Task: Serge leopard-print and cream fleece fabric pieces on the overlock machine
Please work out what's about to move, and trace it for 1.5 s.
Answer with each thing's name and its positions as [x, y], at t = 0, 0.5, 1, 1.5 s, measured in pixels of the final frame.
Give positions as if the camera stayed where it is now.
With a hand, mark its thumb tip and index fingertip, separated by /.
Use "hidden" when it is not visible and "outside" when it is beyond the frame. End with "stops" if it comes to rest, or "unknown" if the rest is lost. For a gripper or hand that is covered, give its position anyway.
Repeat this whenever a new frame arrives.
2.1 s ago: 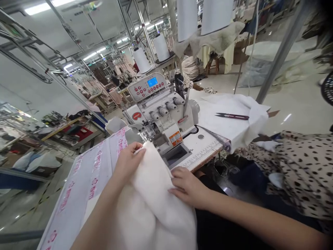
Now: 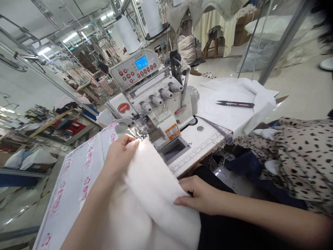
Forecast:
left hand: [138, 142]/[135, 144] [139, 152]/[145, 147] [153, 155]/[147, 139] [132, 154]/[131, 152]
right hand: [175, 205]/[184, 207] [171, 220]/[181, 220] [169, 211]/[180, 211] [176, 208]/[187, 212]

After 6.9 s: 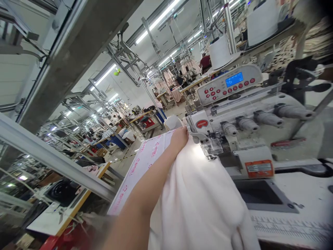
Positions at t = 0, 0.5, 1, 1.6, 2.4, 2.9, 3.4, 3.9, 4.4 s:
cream fleece and leopard-print garment piece: [200, 201] [199, 202] [192, 218] [180, 212] [183, 214] [188, 212] [189, 220] [194, 241] outside
left hand: [187, 131]/[189, 133] [187, 132]/[188, 133] [176, 153]/[174, 148] [156, 160]/[153, 152] [171, 188]/[158, 171] [176, 174]/[167, 166] [156, 159]/[158, 155] outside outside

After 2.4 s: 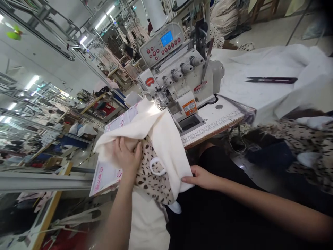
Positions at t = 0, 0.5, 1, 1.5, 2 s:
cream fleece and leopard-print garment piece: [151, 153] [154, 151] [155, 153] [156, 157] [159, 156]
left hand: [139, 144]/[124, 135] [141, 133]/[133, 131] [119, 126]/[121, 123] [169, 190]/[168, 182] [179, 198]/[184, 193]
right hand: [183, 180]/[177, 179] [184, 193]/[178, 189] [187, 193]/[180, 187] [186, 209]/[183, 205] [187, 199]/[192, 207]

